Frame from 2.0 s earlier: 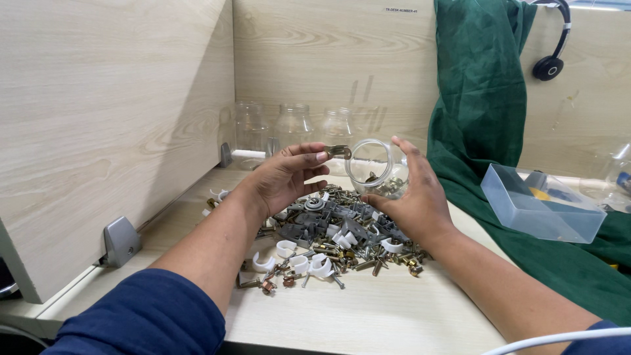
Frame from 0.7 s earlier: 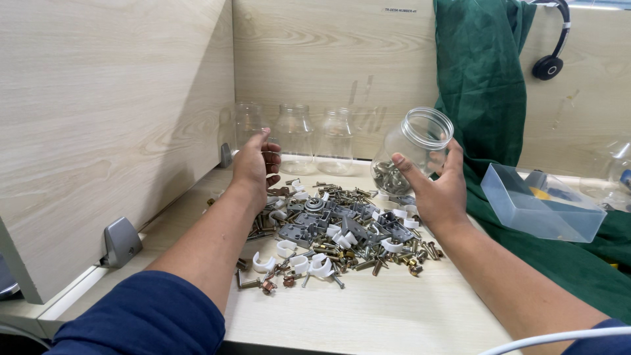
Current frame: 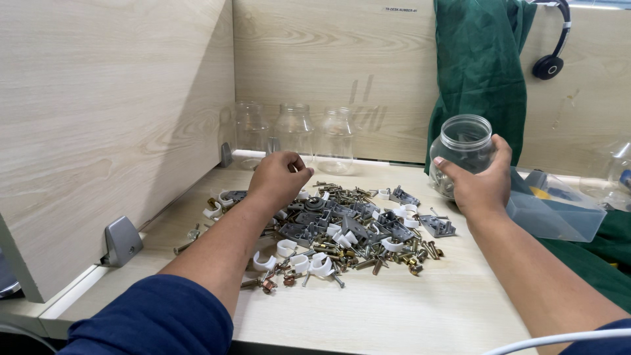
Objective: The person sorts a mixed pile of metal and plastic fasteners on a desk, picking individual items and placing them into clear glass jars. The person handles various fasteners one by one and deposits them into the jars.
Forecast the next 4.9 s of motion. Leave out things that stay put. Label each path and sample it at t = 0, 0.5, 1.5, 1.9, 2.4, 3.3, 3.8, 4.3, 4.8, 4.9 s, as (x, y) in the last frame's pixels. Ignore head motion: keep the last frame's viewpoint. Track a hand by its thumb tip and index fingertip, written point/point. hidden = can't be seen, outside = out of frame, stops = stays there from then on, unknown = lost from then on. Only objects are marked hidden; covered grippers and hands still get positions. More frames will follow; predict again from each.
clear jar with metal clamps: (460, 158) (423, 160) (415, 162) (409, 163) (403, 165) (388, 168) (377, 173) stops
curved metal clamp: hidden hidden hidden hidden hidden (303, 140) (340, 163) (350, 169) (361, 170) (359, 170)
left hand: (310, 171)/(300, 175) (271, 175)/(258, 167) (281, 192)/(262, 190) (280, 214)/(266, 206) (274, 195)/(265, 190) (293, 142)/(299, 145) (329, 169)/(336, 167) (339, 172)/(342, 169) (351, 174)/(352, 171) (350, 176)/(351, 172)
right hand: (436, 162)/(494, 137) (405, 162)/(453, 138) (399, 167)/(448, 141) (390, 173)/(435, 139) (382, 177)/(427, 139) (368, 190)/(407, 138) (356, 204)/(392, 144) (354, 206)/(389, 144) stops

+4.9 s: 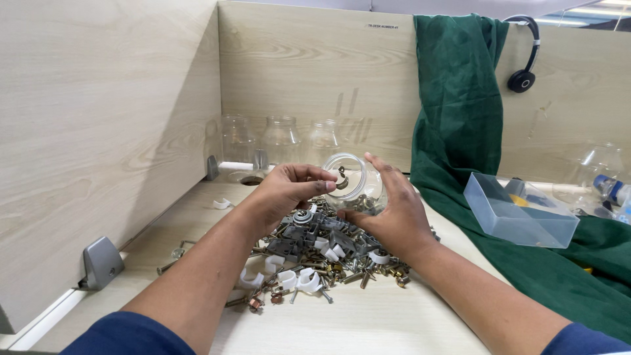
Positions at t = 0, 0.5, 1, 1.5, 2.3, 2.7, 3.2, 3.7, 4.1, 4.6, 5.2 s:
clear jar with metal clamps: (356, 185) (358, 181) (363, 176) (371, 175) (373, 176) (369, 176) (363, 178) (351, 186) (344, 188) (351, 184) (358, 181)
curved metal clamp: hidden hidden hidden (181, 260) (187, 261) (245, 169) (305, 175) (313, 188) (308, 182) (327, 185) hidden
left hand: (333, 186)/(333, 181) (312, 175)/(309, 172) (268, 174)/(262, 173) (250, 160)/(251, 171) (185, 257)/(205, 241) (239, 197)/(253, 180) (289, 167)/(281, 152) (299, 170)/(289, 154) (300, 164)/(286, 154) (323, 170)/(319, 163) (296, 172)/(300, 166)
right hand: (335, 217)/(369, 155) (338, 210)/(374, 150) (344, 203)/(383, 147) (351, 199)/(390, 147) (353, 199)/(391, 147) (349, 202)/(387, 148) (345, 204)/(382, 146) (333, 216)/(364, 152) (327, 220)/(355, 155) (332, 216)/(364, 152) (339, 207)/(377, 151)

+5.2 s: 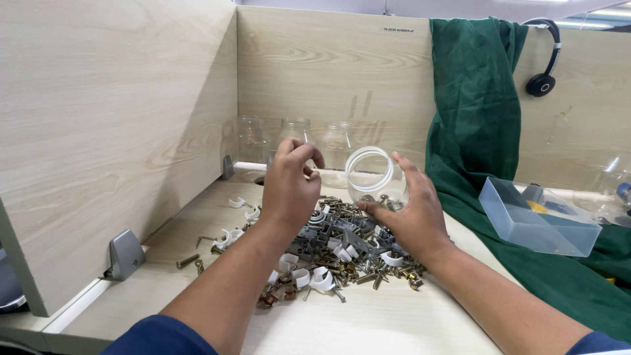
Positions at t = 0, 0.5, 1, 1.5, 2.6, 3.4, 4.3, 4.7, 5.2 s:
clear jar with metal clamps: (377, 182) (379, 184) (380, 184) (380, 184) (377, 184) (372, 188) (407, 174) (423, 167) (420, 167)
curved metal clamp: (200, 266) (200, 266) (207, 272) (230, 257) (336, 159) (358, 178) hidden hidden hidden
left hand: (317, 173)/(320, 167) (270, 221)/(265, 215) (231, 267)/(235, 240) (237, 250)/(249, 228) (321, 155)/(327, 150) (348, 169)/(349, 160) (272, 157)/(269, 149) (241, 160)/(238, 159) (238, 156)/(238, 172)
right hand: (358, 208)/(397, 154) (360, 209)/(397, 153) (362, 209)/(397, 154) (364, 210)/(397, 155) (360, 211)/(393, 155) (351, 216)/(381, 158) (392, 181)/(433, 150) (411, 170)/(454, 150) (407, 171)/(447, 151)

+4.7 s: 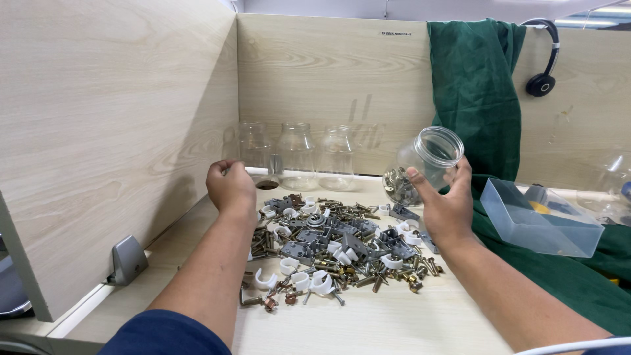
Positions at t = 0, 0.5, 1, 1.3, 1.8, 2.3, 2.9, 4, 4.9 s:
clear jar with metal clamps: (421, 168) (418, 168) (416, 169) (412, 170) (405, 170) (428, 163) (442, 163) (379, 158) (377, 158)
left hand: (240, 165)/(237, 164) (237, 161)/(238, 177) (262, 169)/(247, 181) (295, 203)/(259, 203) (295, 209)/(270, 200) (282, 193)/(269, 194) (300, 209)/(275, 192) (264, 177)/(257, 184) (272, 178)/(264, 189)
right hand: (409, 171)/(452, 150) (405, 172)/(445, 151) (403, 172)/(445, 151) (399, 175)/(437, 149) (393, 177)/(432, 149) (416, 166)/(459, 145) (436, 160)/(472, 153) (385, 158)/(403, 151) (335, 145)/(347, 109)

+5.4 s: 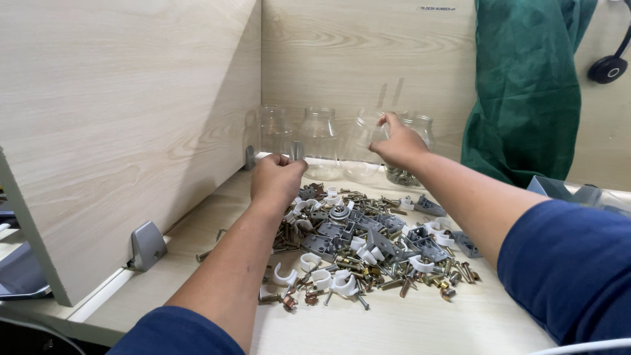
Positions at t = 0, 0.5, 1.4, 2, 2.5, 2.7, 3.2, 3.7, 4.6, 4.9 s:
empty clear jar: (366, 146) (358, 153) (327, 138) (325, 147) (327, 152) (329, 154) (331, 156) (330, 153) (327, 151) (326, 151)
white plastic cable clip with nail: (436, 227) (436, 227) (436, 227) (428, 217) hidden hidden hidden (421, 133) (415, 192) (413, 203)
left hand: (303, 165)/(294, 173) (341, 180)/(301, 124) (348, 176)/(295, 107) (335, 184)/(300, 116) (332, 191)/(301, 122) (335, 192)/(302, 123) (337, 194)/(304, 124) (340, 192)/(303, 124) (338, 187)/(296, 122) (338, 188)/(296, 123)
right hand: (373, 148)/(382, 128) (392, 156)/(397, 160) (433, 198)/(437, 197) (427, 224)/(430, 222) (414, 220)/(404, 213) (411, 219)/(404, 214) (408, 216)/(411, 211) (410, 141)/(435, 109) (410, 171)/(413, 156) (410, 206)/(419, 204)

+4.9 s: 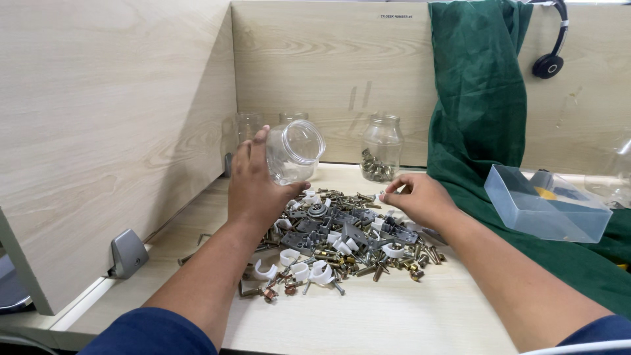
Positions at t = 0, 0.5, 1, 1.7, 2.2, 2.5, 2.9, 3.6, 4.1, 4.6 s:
white plastic cable clip with nail: (383, 196) hidden hidden (389, 203) (387, 208) (390, 207) (393, 197) (398, 69) (395, 159) (393, 199)
right hand: (382, 200)/(391, 197) (389, 211)/(390, 212) (390, 214)/(392, 218) (390, 204)/(390, 205) (390, 212)/(389, 207) (389, 210)/(391, 209) (391, 198)/(388, 191) (402, 86)/(404, 79) (370, 171)/(374, 152) (395, 198)/(397, 201)

